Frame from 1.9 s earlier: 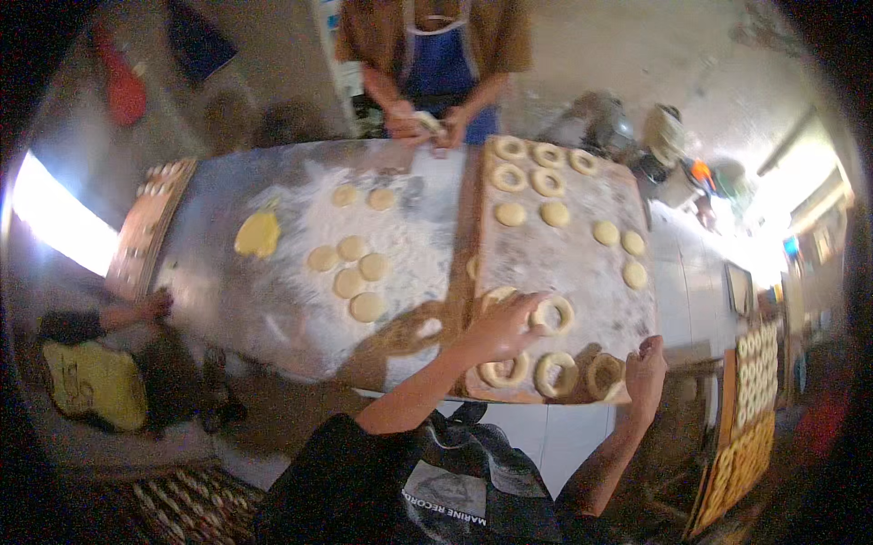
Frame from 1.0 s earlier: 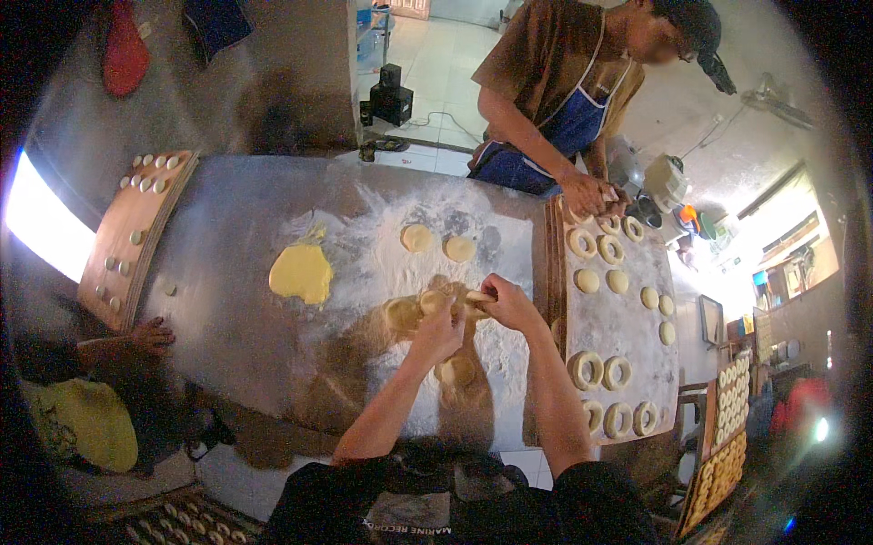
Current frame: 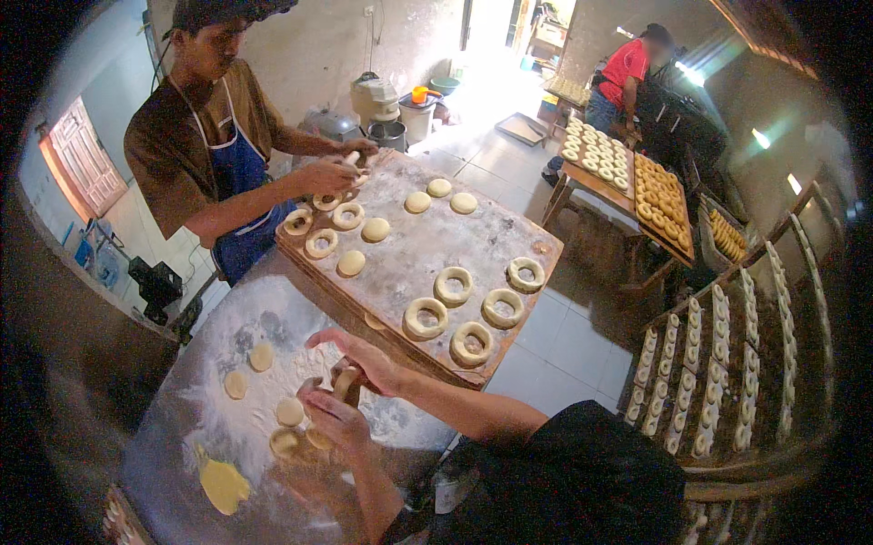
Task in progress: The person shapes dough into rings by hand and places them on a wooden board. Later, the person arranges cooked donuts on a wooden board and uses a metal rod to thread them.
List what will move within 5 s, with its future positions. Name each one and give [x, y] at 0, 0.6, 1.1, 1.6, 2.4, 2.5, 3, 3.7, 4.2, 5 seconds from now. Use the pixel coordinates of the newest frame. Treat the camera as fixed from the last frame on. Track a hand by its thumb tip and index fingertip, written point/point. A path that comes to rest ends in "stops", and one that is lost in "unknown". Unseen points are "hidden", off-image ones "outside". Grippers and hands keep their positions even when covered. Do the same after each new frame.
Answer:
raw dough ring: [341, 381] [455, 270] [535, 238] [543, 246] stops
raw dough ring: [352, 430] [352, 430] [352, 430] [352, 430] [352, 430] [356, 425] [336, 432] [318, 414] [332, 392] [500, 243]
left hand: [316, 386]/[320, 379] [447, 261]/[444, 258] [542, 215]/[530, 222] [528, 223]/[499, 212] [385, 366]/[364, 357] [340, 444]/[324, 444] [347, 437]/[334, 432] [320, 429]/[304, 413] [319, 387]/[323, 381] [480, 232]/[470, 232]
right hand: [320, 359]/[305, 348] [479, 253]/[449, 249] [547, 210]/[529, 207] [535, 236]/[542, 215] [414, 348]/[407, 342] [372, 411]/[364, 398] [351, 431]/[337, 412] [323, 405]/[309, 387] [337, 377]/[314, 363] [511, 204]/[487, 203]

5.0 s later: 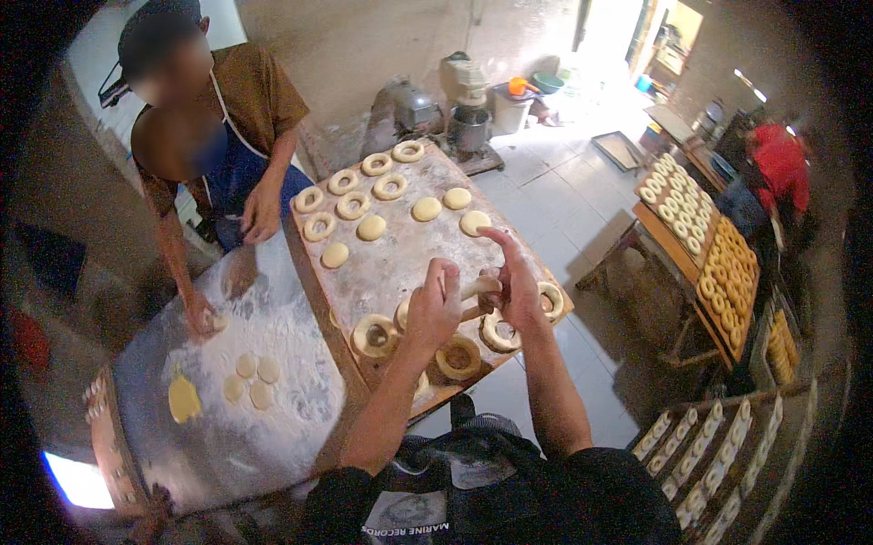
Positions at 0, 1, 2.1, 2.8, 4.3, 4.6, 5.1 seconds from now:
raw dough ring: [269, 369] [269, 369] [232, 381] [269, 364] [509, 263] stops
raw dough ring: [475, 222] [475, 222] [475, 222] [475, 222] [475, 222] [475, 222] [370, 258]
raw dough ring: [427, 208] [427, 208] [427, 208] [427, 208] [427, 208] [428, 204] [338, 271]
left hand: [455, 270]/[451, 266] [365, 318]/[333, 290] [243, 382]/[230, 369] [266, 355]/[278, 347] [494, 264]/[472, 222] [457, 211]/[431, 197] [352, 271]/[337, 256]
right hand: [499, 250]/[477, 239] [362, 308]/[354, 283] [244, 388]/[234, 364] [272, 344]/[271, 331] [512, 259]/[531, 220] [497, 233]/[508, 218] [372, 257]/[369, 235]

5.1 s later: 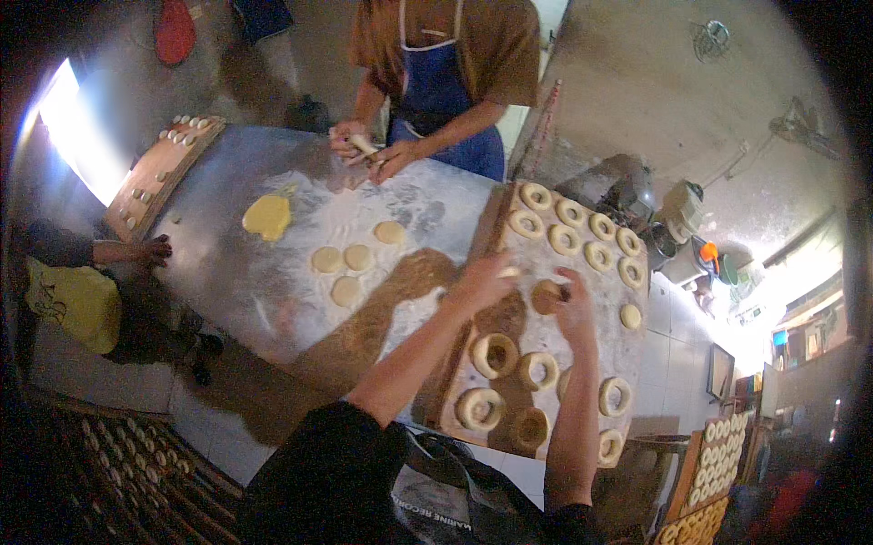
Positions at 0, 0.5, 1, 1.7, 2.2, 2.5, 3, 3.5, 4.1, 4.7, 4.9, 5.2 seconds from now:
raw dough ring: [548, 296] [411, 271] [384, 265] [394, 274] [483, 277] [525, 289] [507, 299] stops
raw dough ring: [507, 272] hidden hidden [372, 293] [372, 293] [372, 293] [372, 293] [372, 293] [364, 275] [363, 271] [405, 270] [463, 291]
left hand: [515, 283]/[514, 259] [387, 274]/[383, 261] [383, 278]/[386, 261] [392, 269]/[402, 265] [481, 266]/[487, 265] [517, 274]/[518, 262] [505, 258]/[479, 233] [444, 295]/[433, 255] [357, 284]/[356, 277] [343, 254]/[349, 233] [396, 263]/[405, 254] [461, 272]/[468, 266]
right hand: [545, 294]/[557, 273] [420, 268]/[429, 258] [404, 262]/[418, 239] [420, 262]/[419, 246] [504, 270]/[493, 257] [548, 281]/[532, 262] [518, 277]/[545, 257] [465, 288]/[466, 290] [367, 286]/[383, 269] [388, 258]/[400, 242] [429, 253]/[423, 234] [505, 270]/[491, 254]

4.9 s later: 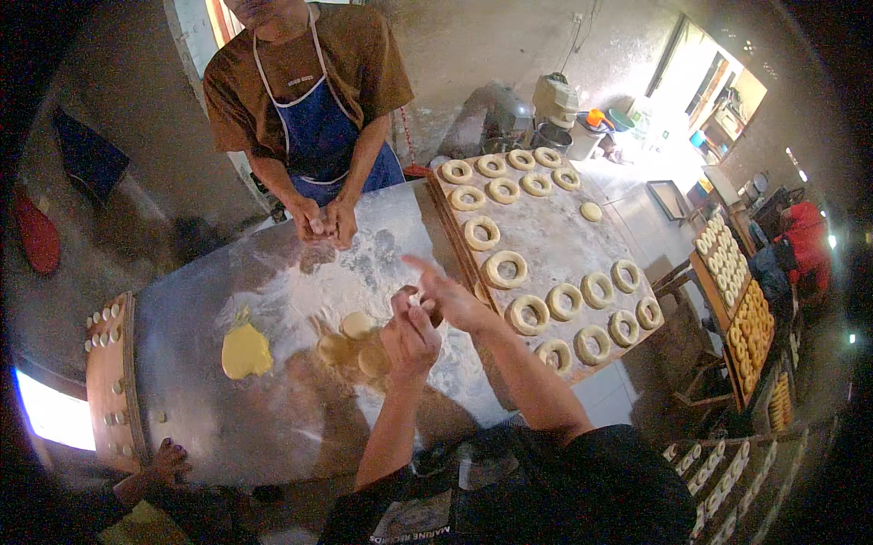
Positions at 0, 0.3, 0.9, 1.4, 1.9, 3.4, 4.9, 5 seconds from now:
raw dough ring: [421, 304] [480, 286] [560, 244] [548, 264] stops
raw dough ring: [372, 361] [372, 361] [372, 361] [372, 361] [372, 361] [479, 295] [579, 249] [579, 249]
left hand: [413, 304]/[409, 291] [464, 273]/[465, 264] [549, 229]/[543, 228] [536, 220]/[511, 216] [511, 271]/[493, 239] [464, 282]/[454, 270] [539, 219]/[511, 204] [499, 251]/[467, 239]
right hand: [434, 276]/[411, 265] [503, 247]/[475, 243] [569, 214]/[550, 208] [542, 228]/[551, 208] [528, 259]/[534, 227] [504, 262]/[482, 245] [599, 221]/[610, 207] [552, 231]/[554, 213]

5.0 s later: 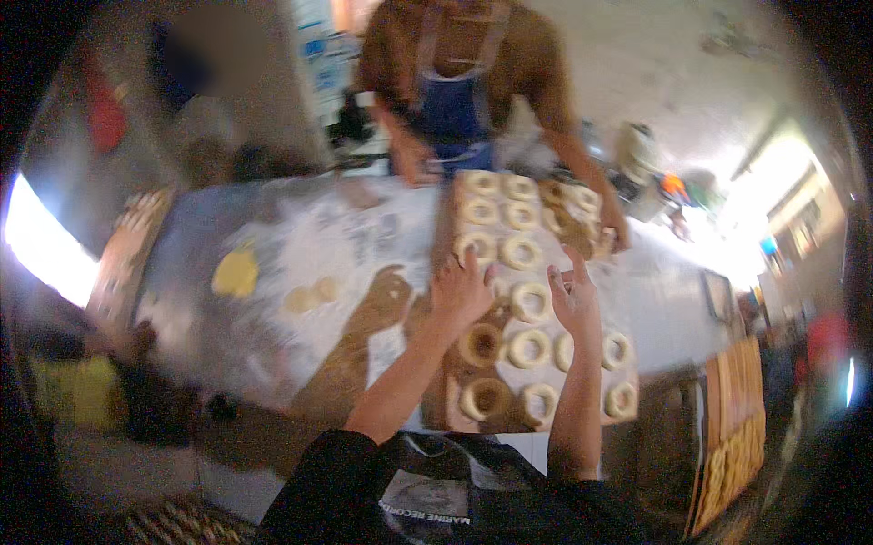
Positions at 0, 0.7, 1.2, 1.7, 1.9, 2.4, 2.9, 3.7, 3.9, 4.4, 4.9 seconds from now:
raw dough ring: [326, 289] [329, 290] [336, 294] [468, 300] [549, 302] [615, 310] stops
raw dough ring: [300, 300] [300, 300] [300, 300] [300, 300] [300, 300] [300, 300] [300, 300] [302, 305] [309, 296] [321, 289] [457, 266]
left hand: [489, 272]/[465, 249] [323, 301]/[318, 290] [331, 295]/[328, 271] [447, 285]/[447, 281] [541, 285]/[537, 289] [625, 286]/[620, 283] [595, 256]/[581, 235] [302, 313]/[303, 312] [302, 300]/[307, 303] [323, 301]/[314, 275] [454, 265]/[452, 262]
right hand: [547, 272]/[561, 256] [328, 294]/[339, 281] [353, 285]/[349, 271] [478, 262]/[466, 242] [583, 287]/[556, 268] [657, 290]/[637, 277] [672, 279]/[683, 279] [300, 303]/[309, 287] [313, 302]/[319, 281] [331, 305]/[329, 285] [467, 249]/[453, 240]

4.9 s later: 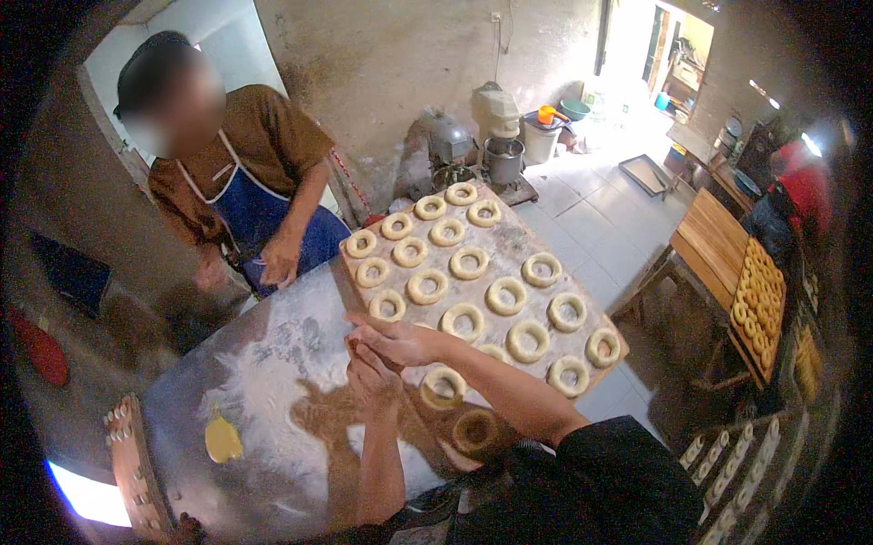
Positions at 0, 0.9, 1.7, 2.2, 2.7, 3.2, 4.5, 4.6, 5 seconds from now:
floured wooden board: [477, 300] [477, 300] [477, 300] [468, 314] [474, 334] [438, 453] hidden hidden hidden
raw dough ring: [366, 347] [515, 223] [505, 240] [508, 259] [508, 259] [508, 259] hidden hidden hidden
left hand: [364, 346]/[364, 342] [506, 214]/[495, 215] [493, 239]/[468, 216] [432, 425]/[421, 435] [430, 433]/[408, 431] [533, 527]/[521, 520] unknown
right hand: [364, 329]/[352, 324] [512, 208]/[496, 204] [513, 236]/[522, 201] [599, 295]/[594, 319] [587, 297]/[560, 311] [485, 410]/[455, 425] unknown

